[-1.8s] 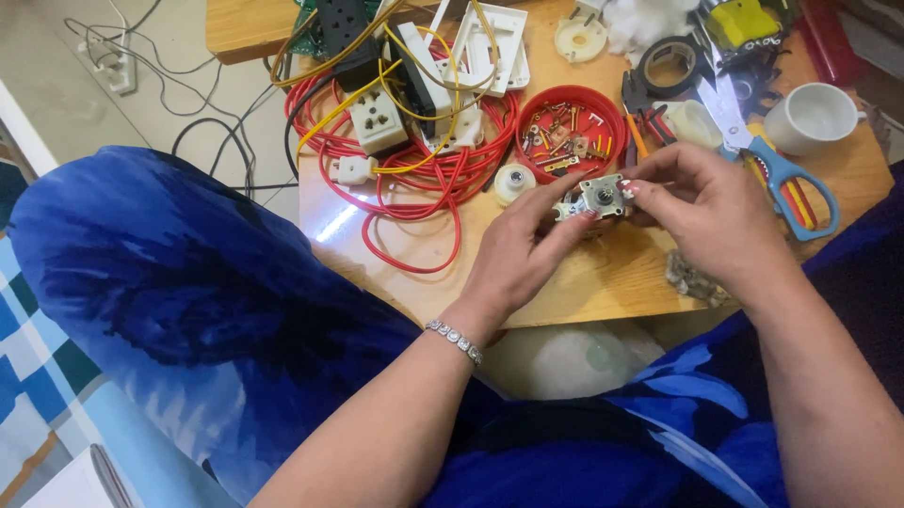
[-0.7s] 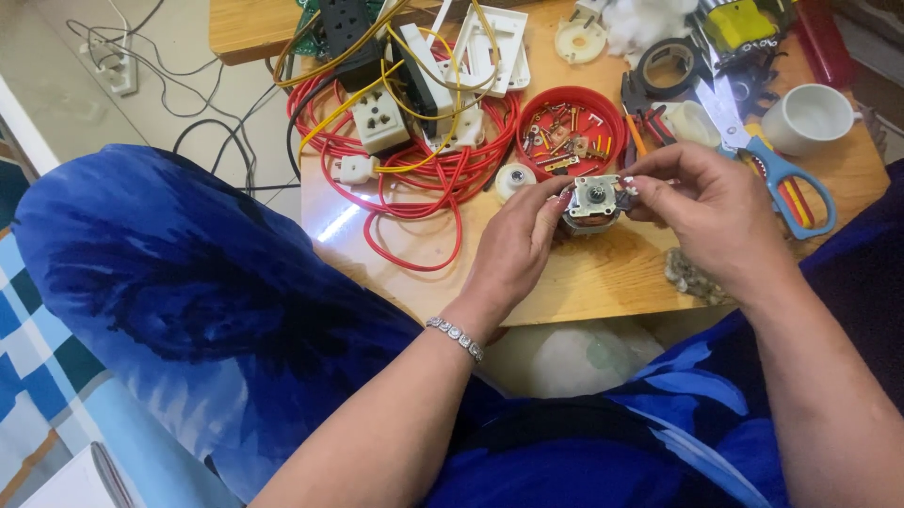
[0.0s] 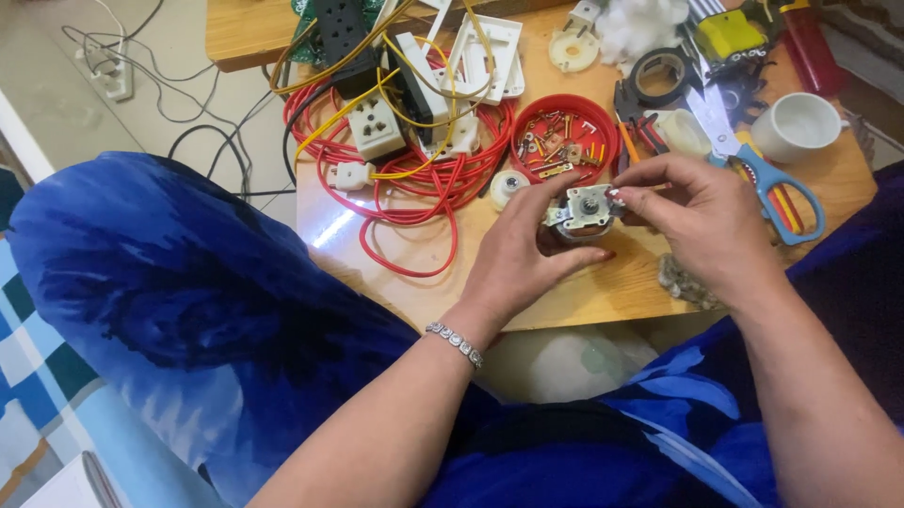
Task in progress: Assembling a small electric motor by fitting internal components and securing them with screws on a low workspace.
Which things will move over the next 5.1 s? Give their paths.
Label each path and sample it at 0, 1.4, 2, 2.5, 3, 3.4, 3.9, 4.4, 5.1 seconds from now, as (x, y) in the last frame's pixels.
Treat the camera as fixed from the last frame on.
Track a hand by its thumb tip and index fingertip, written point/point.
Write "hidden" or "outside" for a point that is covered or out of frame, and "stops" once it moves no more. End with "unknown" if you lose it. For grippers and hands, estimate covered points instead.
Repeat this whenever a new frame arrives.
small metal electric motor: (585, 213) (577, 211) (577, 212) (578, 211) (570, 206) stops
long metal screw: hidden hidden hidden hidden (614, 265) (612, 269) (609, 242) hidden hidden
left hand: (603, 259)/(577, 174) (599, 246)/(580, 181) (596, 247)/(581, 180) (602, 244)/(579, 179) (598, 237)/(574, 173) stops
right hand: (624, 198)/(616, 182) (621, 204)/(604, 181) (614, 207)/(609, 192) (617, 208)/(601, 178) (650, 241)/(651, 227) (616, 266)/(617, 265) (631, 245)/(631, 242) (616, 215)/(610, 193) (612, 228)/(616, 216)

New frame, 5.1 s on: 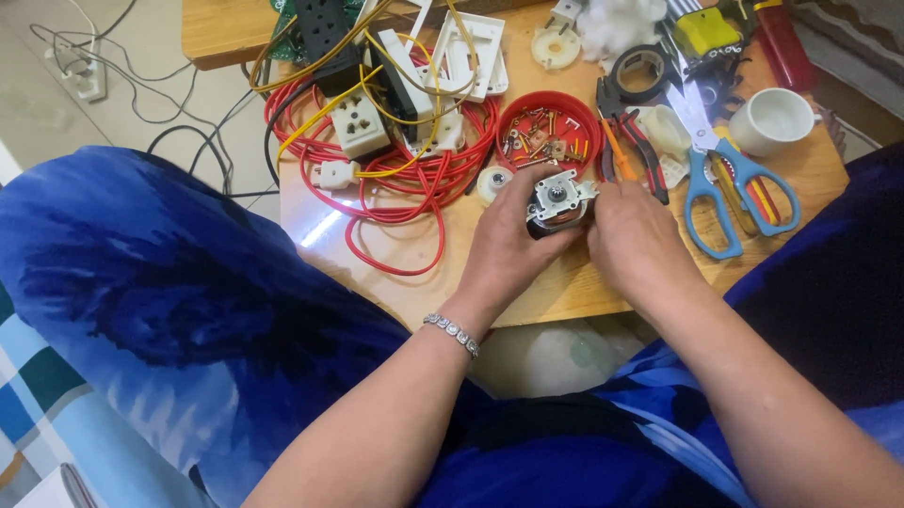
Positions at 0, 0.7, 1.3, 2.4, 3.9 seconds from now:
long metal screw: hidden hidden (627, 161) (586, 181) hidden
right hand: (600, 222)/(604, 210) (609, 224)/(608, 212) (637, 172)/(635, 152) (604, 191)/(598, 173) (606, 194)/(598, 161)

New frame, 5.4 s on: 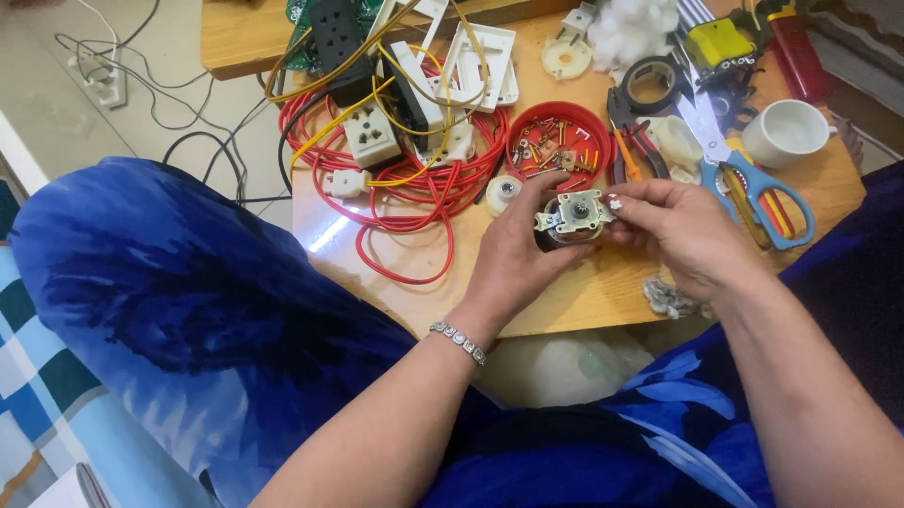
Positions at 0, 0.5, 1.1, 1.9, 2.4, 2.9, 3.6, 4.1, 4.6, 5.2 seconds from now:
small metal electric motor: (575, 217) (575, 215) (574, 218) (589, 171) (568, 181) (558, 195) (563, 199) (516, 170) (509, 163) (511, 163)
orange screwdriver: (630, 162) (630, 162) (630, 162) (630, 162) (630, 162) (630, 162) (635, 170) (625, 182) (626, 200) (623, 198)
left hand: (586, 259)/(564, 177) (586, 258)/(566, 172) (593, 252)/(564, 146) (597, 222)/(539, 144) (593, 228)/(545, 156) (583, 230)/(537, 160) (602, 234)/(546, 166) (580, 204)/(524, 146) (560, 185)/(505, 144) (554, 173)/(497, 141)
right hand: (622, 206)/(608, 197) (616, 189)/(599, 208) (590, 206)/(580, 211) (621, 195)/(601, 143) (610, 209)/(581, 159) (584, 224)/(575, 165) (631, 200)/(647, 182) (626, 208)/(638, 195) (638, 219)/(639, 206) (619, 218)/(610, 210)

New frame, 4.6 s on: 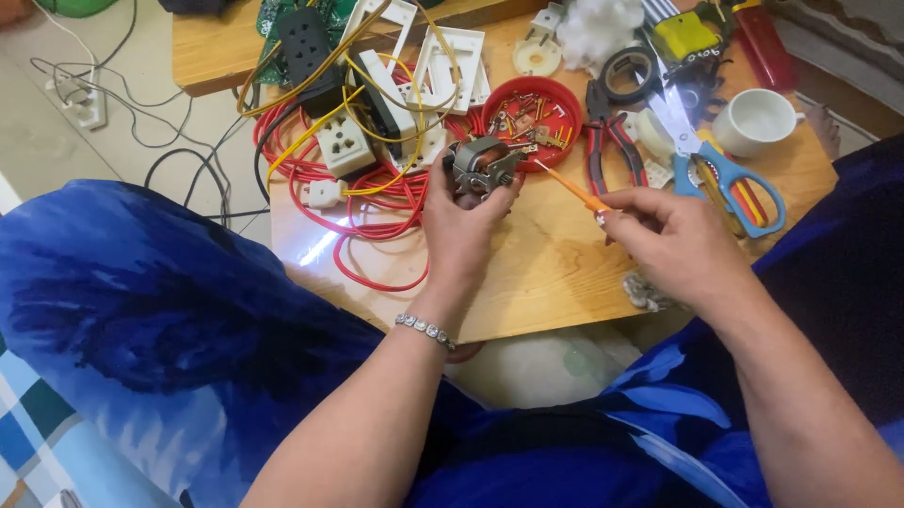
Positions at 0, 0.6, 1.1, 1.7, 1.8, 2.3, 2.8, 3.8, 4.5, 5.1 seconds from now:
orange screwdriver: (588, 199) (574, 198) (573, 201) (574, 202) (578, 204) (580, 217) (573, 208) (580, 209) (581, 211) (555, 219)
left hand: (533, 186)/(478, 148) (525, 174)/(470, 145) (529, 181)/(470, 146) (529, 183)/(468, 144) (529, 186)/(466, 144) (526, 199)/(460, 137) stops
right hand: (613, 216)/(615, 203) (591, 216)/(584, 208) (591, 218)/(587, 212) (597, 215)/(590, 207) (597, 216)/(590, 212) (573, 233)/(586, 212) (584, 214)/(579, 218) (571, 217)/(587, 208) (603, 206)/(588, 224) (581, 238)/(573, 229)

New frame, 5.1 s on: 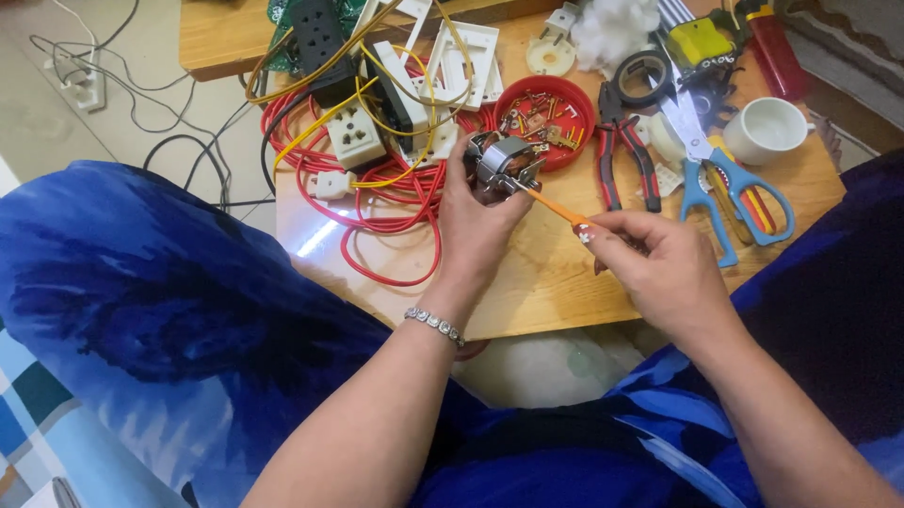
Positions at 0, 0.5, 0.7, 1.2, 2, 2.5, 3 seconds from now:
orange screwdriver: (573, 219) (563, 224) (563, 225) (560, 238) stops
left hand: (533, 195)/(472, 135) (538, 189)/(471, 132) (539, 187)/(471, 129) (525, 193)/(470, 116) (519, 192)/(474, 117) (515, 198)/(475, 121) (516, 197)/(474, 124)
right hand: (592, 240)/(583, 231) (581, 239)/(567, 236) (581, 234)/(565, 238) (565, 257)/(566, 245) (569, 242)/(559, 247) (564, 253)/(564, 237) (565, 254)/(565, 239)

